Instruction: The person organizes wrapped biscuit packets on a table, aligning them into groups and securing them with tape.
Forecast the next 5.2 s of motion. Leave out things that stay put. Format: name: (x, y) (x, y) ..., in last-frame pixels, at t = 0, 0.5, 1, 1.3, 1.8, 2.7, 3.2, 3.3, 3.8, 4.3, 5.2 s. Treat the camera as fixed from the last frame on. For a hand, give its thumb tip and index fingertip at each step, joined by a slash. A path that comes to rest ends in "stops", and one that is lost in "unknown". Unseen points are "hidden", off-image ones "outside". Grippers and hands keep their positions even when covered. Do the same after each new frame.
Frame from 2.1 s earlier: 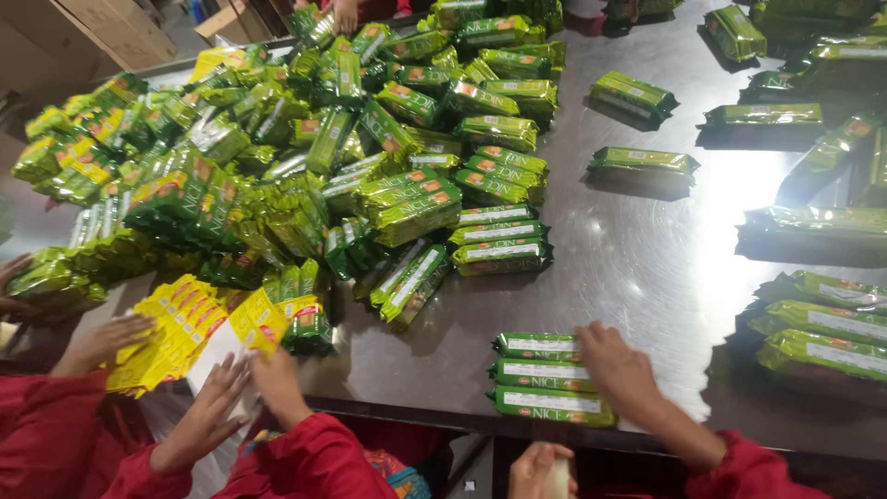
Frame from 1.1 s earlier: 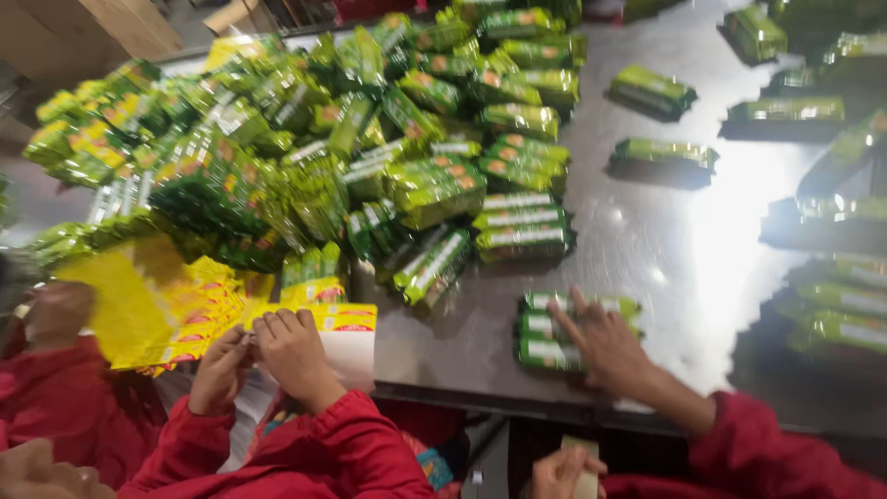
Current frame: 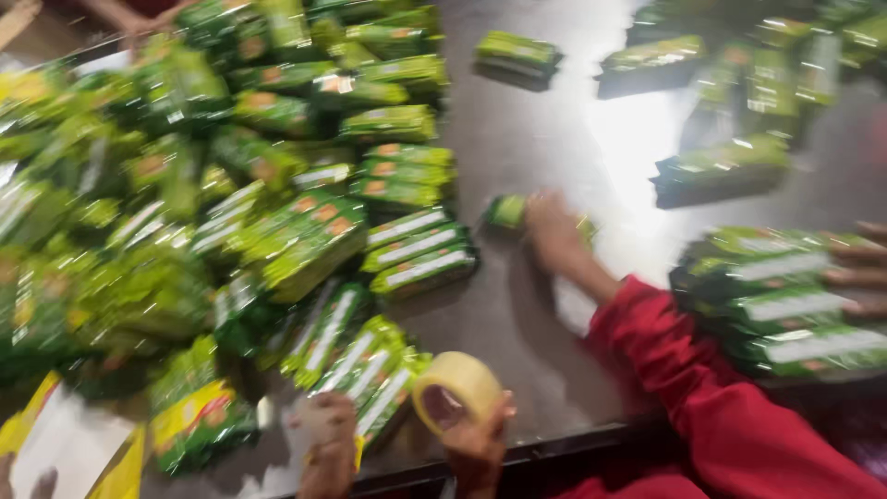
roll of clear tape: (459, 395) (428, 375) (428, 380) (451, 386) (458, 392) (441, 392) (448, 403) (443, 403) (454, 470) (452, 412) (440, 406)
bundle of three green biscuit packets: (405, 175) (405, 175) (405, 175) (405, 175) (386, 184) (324, 386) (346, 374) stops
green NICE biscuit packet: (538, 219) (549, 397) stops
green NICE biscuit packet: (389, 123) (389, 123) (389, 123) (389, 123) (389, 123) (389, 123) (439, 152) (456, 162) (544, 339) (547, 372) (547, 372)
green NICE biscuit packet: hidden hidden hidden hidden hidden hidden hidden hidden hidden (402, 150) (511, 218)
left hand: (434, 426)/(429, 410) (453, 382)/(458, 369) (254, 370)/(233, 339) (167, 358)/(147, 313) (161, 374)/(178, 309) (74, 387)/(57, 392) (147, 453)/(175, 357) (190, 450)/(185, 364) (451, 496)/(476, 478) (164, 473)/(143, 428) (494, 403)/(489, 388)
right hand: (537, 229)/(533, 207) (578, 366)/(564, 329) (867, 245)/(849, 253) (476, 282)/(472, 275) (405, 213)/(410, 151) (363, 363)/(339, 346) (464, 165)/(438, 141) (474, 175)/(459, 147) (564, 343)/(555, 318) (491, 234)/(488, 234) (531, 246)/(542, 205)

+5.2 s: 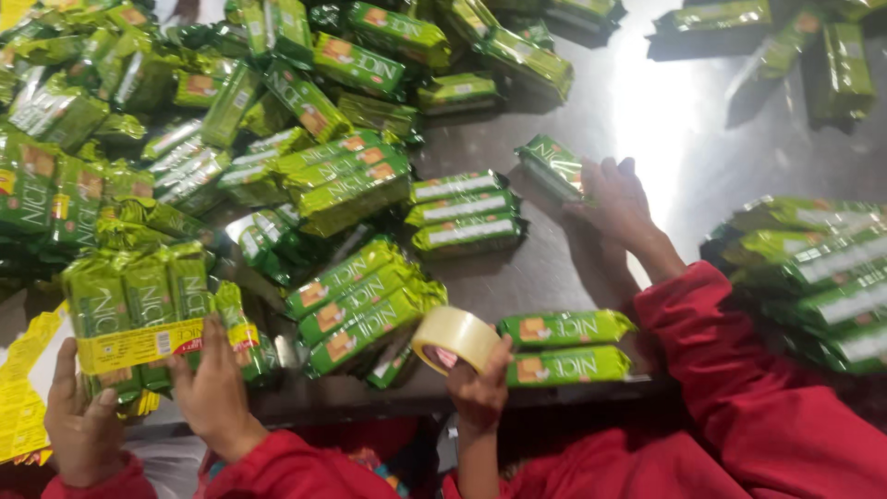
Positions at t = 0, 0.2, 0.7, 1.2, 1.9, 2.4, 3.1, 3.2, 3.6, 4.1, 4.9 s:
roll of clear tape: (456, 342) (466, 335) (464, 353) (459, 362) (498, 408) (589, 427) (569, 419) (564, 420) (541, 278) (540, 231) (555, 436)
green NICE biscuit packet: (568, 366) (568, 366) (568, 366) (568, 366) (568, 366) (568, 366) (560, 346) (557, 351) (546, 298) (546, 285) (336, 254)
green NICE biscuit packet: (564, 328) (564, 328) (564, 328) (564, 328) (564, 328) (564, 328) (559, 313) (555, 319) (551, 272) (558, 312) (353, 283)
green NICE biscuit packet: (557, 169) (590, 218) (594, 236) (555, 304) (553, 296) (564, 291) (561, 280) (562, 287) (567, 252) (564, 339) (363, 315)
left hand: (509, 349)/(508, 333) (512, 344)/(514, 331) (508, 348)/(511, 336) (460, 385)/(478, 365) (483, 412)/(479, 366) (588, 419)/(538, 368) (560, 401)/(533, 372) (555, 395)/(528, 367) (568, 276)/(518, 242) (539, 204)/(538, 192) (542, 387)/(564, 400)
right hand: (568, 205)/(588, 164) (613, 217)/(625, 213) (580, 230)/(594, 213) (553, 302)/(554, 291) (546, 309)/(534, 272) (563, 278)/(579, 268) (610, 363)/(602, 271) (603, 379)/(593, 286) (592, 263)/(594, 251) (578, 283)/(571, 253) (618, 260)/(626, 258)

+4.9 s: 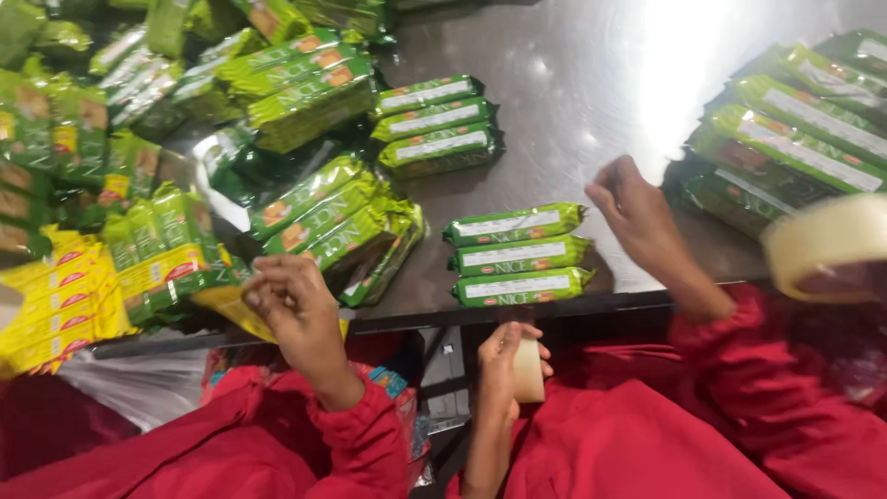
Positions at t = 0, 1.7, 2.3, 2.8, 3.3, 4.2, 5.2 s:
roll of clear tape: (523, 369) (447, 273) (444, 247) (437, 237) (438, 235) (439, 239) (429, 248)
green NICE biscuit packet: outside outside outside (582, 264) (560, 268) stops
green NICE biscuit packet: hidden hidden outside outside outside (553, 192) (552, 245)
left hand: (511, 322)/(533, 334) (492, 292)/(497, 291) (502, 254)/(492, 238) (451, 242)/(469, 236) (446, 247)/(464, 238) (447, 249)/(465, 235) (471, 258)/(474, 249)
right hand: (593, 189)/(604, 185) outside (505, 22)/outside (542, 279)/(527, 267) outside (587, 202)/(586, 181) outside

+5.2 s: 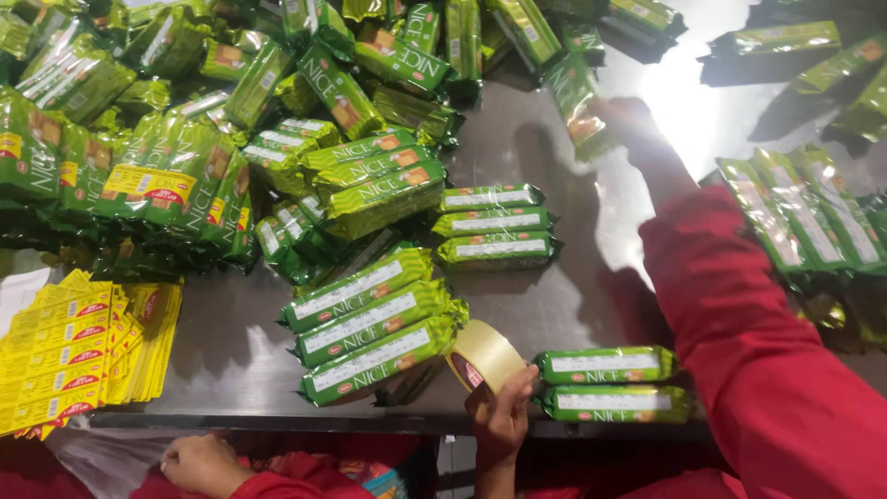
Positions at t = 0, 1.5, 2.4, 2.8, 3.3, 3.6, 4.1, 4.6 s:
roll of clear tape: (486, 362) (532, 473) (627, 493) (622, 492) (644, 469) (587, 284) (585, 279) (588, 494)
green NICE biscuit packet: (615, 403) (615, 403) (615, 403) (615, 403) (602, 385) (591, 339) (599, 332) (572, 341)
green NICE biscuit packet: (606, 365) (606, 365) (606, 365) (606, 365) (601, 358) (586, 372) (595, 365) (577, 375)
green NICE biscuit packet: (578, 104) (581, 339) (593, 331) (593, 333) (595, 341) (588, 409) (589, 401) (573, 406)
left hand: (529, 377)/(532, 367) (514, 486)/(534, 442) (624, 468)/(589, 427) (619, 471)/(588, 428) outside/(560, 408) (599, 253)/(569, 217) (585, 238)/(577, 220) (578, 445)/(587, 446)
right hand: (586, 100)/(598, 118) (617, 381)/(592, 320) (581, 307)/(596, 304) (625, 321)/(626, 298) (657, 389)/(660, 331) (634, 317)/(654, 318) (615, 347)/(603, 311) (638, 354)/(611, 313)

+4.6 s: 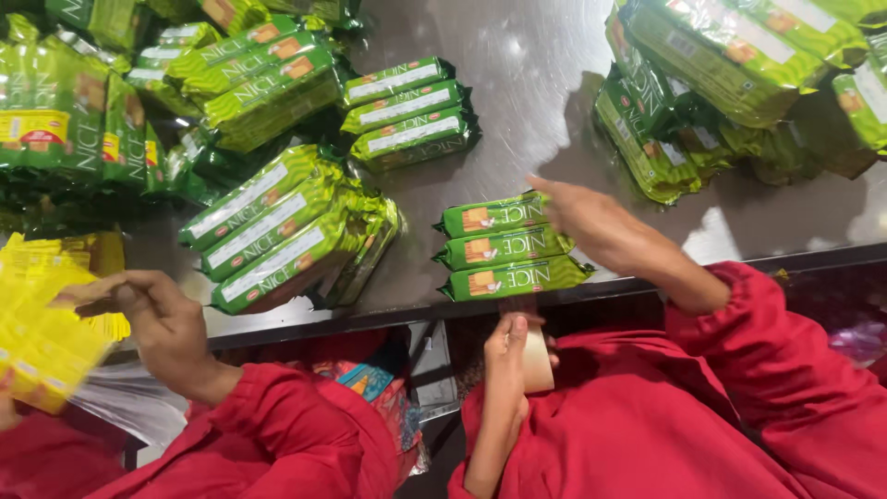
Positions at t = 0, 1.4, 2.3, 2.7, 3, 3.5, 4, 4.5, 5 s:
roll of clear tape: (531, 356) (488, 330) (438, 263) (406, 248) (397, 248) (387, 276) (374, 269) (397, 274) (401, 251)
bundle of three green biscuit packets: (409, 112) (409, 112) (409, 112) (409, 112) (402, 111) (361, 200) stops
green NICE biscuit packet: (499, 213) (188, 106) (175, 176) stops
green NICE biscuit packet: (506, 247) (184, 170) (160, 212) stops
green NICE biscuit packet: (516, 280) (203, 232) (148, 264) stops
green NICE biscuit packet: hidden outside outside outside (463, 6) outside (519, 199) (516, 178) (539, 255)
left hand: (519, 315)/(532, 315) (510, 334)/(529, 346) (100, 325)/(34, 282) (285, 263)/(269, 240) (447, 250)/(445, 237) (447, 280)/(448, 271) (407, 265)/(417, 256) (404, 273)/(426, 265) (438, 259)/(446, 248)
right hand: (567, 216)/(536, 177) (293, 264)/(161, 131) (275, 3)/outside outside (407, 134)/(400, 43) (420, 11)/outside (522, 174)/(552, 95) (520, 211)/(508, 157) (515, 241)/(502, 216)

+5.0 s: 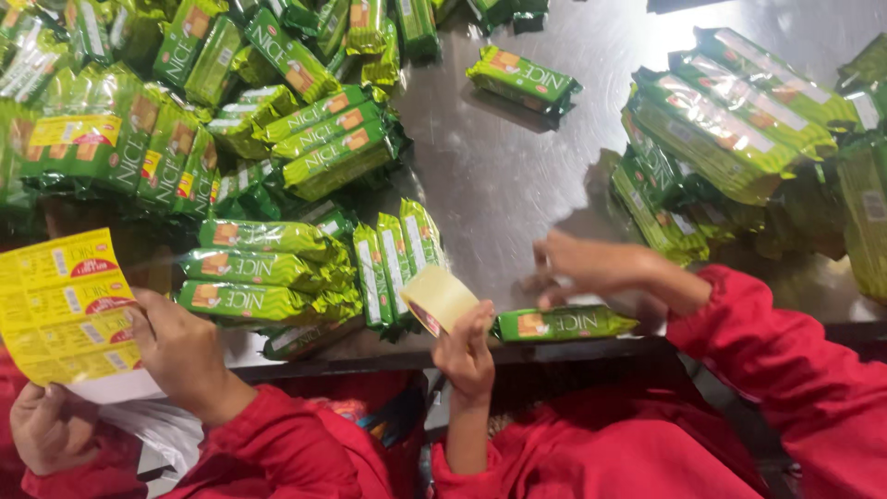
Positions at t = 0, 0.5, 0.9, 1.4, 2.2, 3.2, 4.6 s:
roll of clear tape: (443, 304) (457, 305) (453, 309) (446, 306) (466, 268) (426, 334) (572, 376)
green NICE biscuit packet: (523, 80) (499, 99) (521, 189) (544, 287) (556, 274) stops
green NICE biscuit packet: (416, 25) (416, 25) (416, 25) (416, 25) outside (536, 260) (546, 239)
left hand: (477, 313)/(484, 303) (502, 316)/(507, 304) (495, 321)/(502, 311) (312, 346)/(316, 341) (214, 278)/(193, 235) (269, 301)/(213, 272) (565, 354)/(546, 333)
right hand: (544, 301)/(531, 278) (480, 113)/(486, 99) (535, 206)/(526, 146) (570, 305)/(540, 276) outside (520, 268)/(522, 250) (533, 224)/(542, 220)

